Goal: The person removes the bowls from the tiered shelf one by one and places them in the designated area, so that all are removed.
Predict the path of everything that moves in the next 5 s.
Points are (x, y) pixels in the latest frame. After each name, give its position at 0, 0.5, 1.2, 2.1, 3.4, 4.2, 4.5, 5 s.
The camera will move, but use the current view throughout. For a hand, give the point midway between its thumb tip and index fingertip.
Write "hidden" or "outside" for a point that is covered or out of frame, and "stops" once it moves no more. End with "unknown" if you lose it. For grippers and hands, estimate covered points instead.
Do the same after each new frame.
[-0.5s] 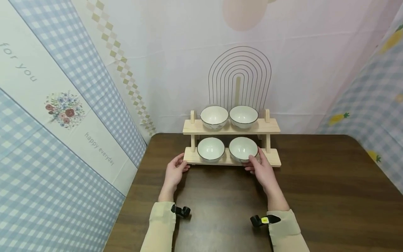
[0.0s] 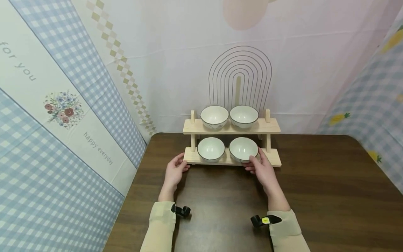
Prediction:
white bowl with dark rim: (244, 150) (244, 150) (242, 160) (217, 184) (196, 185) (194, 187) stops
right hand: (256, 150) (257, 152) (254, 157) (229, 177) (208, 179) (207, 181) stops

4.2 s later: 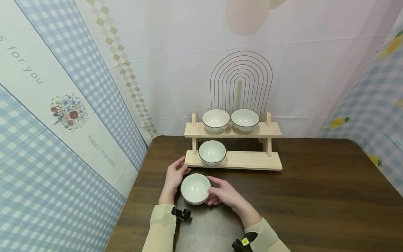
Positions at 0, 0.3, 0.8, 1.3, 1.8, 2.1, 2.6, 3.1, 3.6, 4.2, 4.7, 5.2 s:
right hand: (208, 183) (208, 184) (207, 185) (208, 184) (208, 184) (208, 184) (208, 183) (208, 183) (208, 183) (209, 184) (220, 177) (229, 157)

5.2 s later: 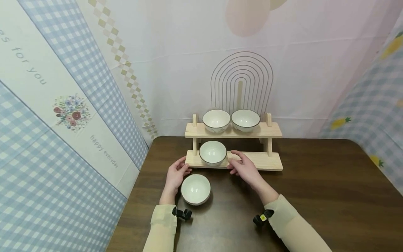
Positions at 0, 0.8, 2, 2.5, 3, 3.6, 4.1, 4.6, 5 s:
white bowl with dark rim: (213, 153) (214, 151) (213, 151) (213, 151) (215, 150) (216, 151) (223, 157) (232, 160) (232, 163)
right hand: (231, 155) (225, 149) (225, 150) (226, 150) (227, 149) (230, 149) (235, 155) (244, 159) (245, 160)

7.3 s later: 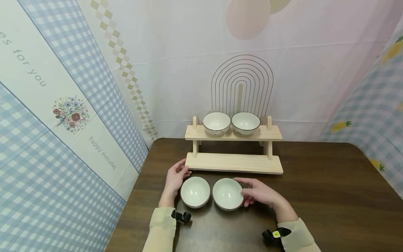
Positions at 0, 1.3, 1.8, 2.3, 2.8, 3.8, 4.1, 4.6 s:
left hand: (188, 162) (188, 162) (188, 162) (187, 163) (187, 164) (185, 160) (183, 149) (187, 136)
right hand: (238, 186) (238, 186) (238, 186) (237, 188) (238, 188) (242, 179) (251, 165) (264, 143)

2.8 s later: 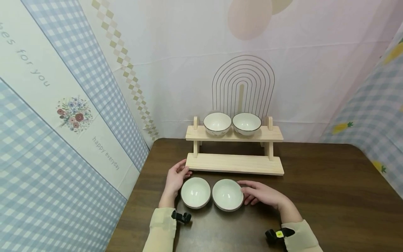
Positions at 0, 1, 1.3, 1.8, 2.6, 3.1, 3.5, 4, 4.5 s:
left hand: (189, 163) (187, 159) (185, 148) (188, 136) (195, 128) (195, 128) (195, 130) (192, 130) (192, 131)
right hand: (240, 185) (244, 177) (253, 163) (265, 141) (271, 119) (266, 118) (265, 123) (260, 124) (261, 126)

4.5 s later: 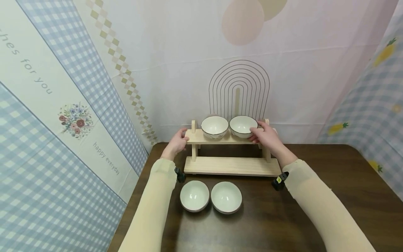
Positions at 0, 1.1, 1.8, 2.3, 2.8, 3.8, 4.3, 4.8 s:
white bowl with dark rim: (244, 127) (243, 122) (245, 124) (244, 127) (244, 135) (252, 150) (258, 167) (260, 181)
right hand: (255, 124) (255, 118) (257, 121) (257, 125) (257, 132) (265, 145) (270, 160) (271, 174)

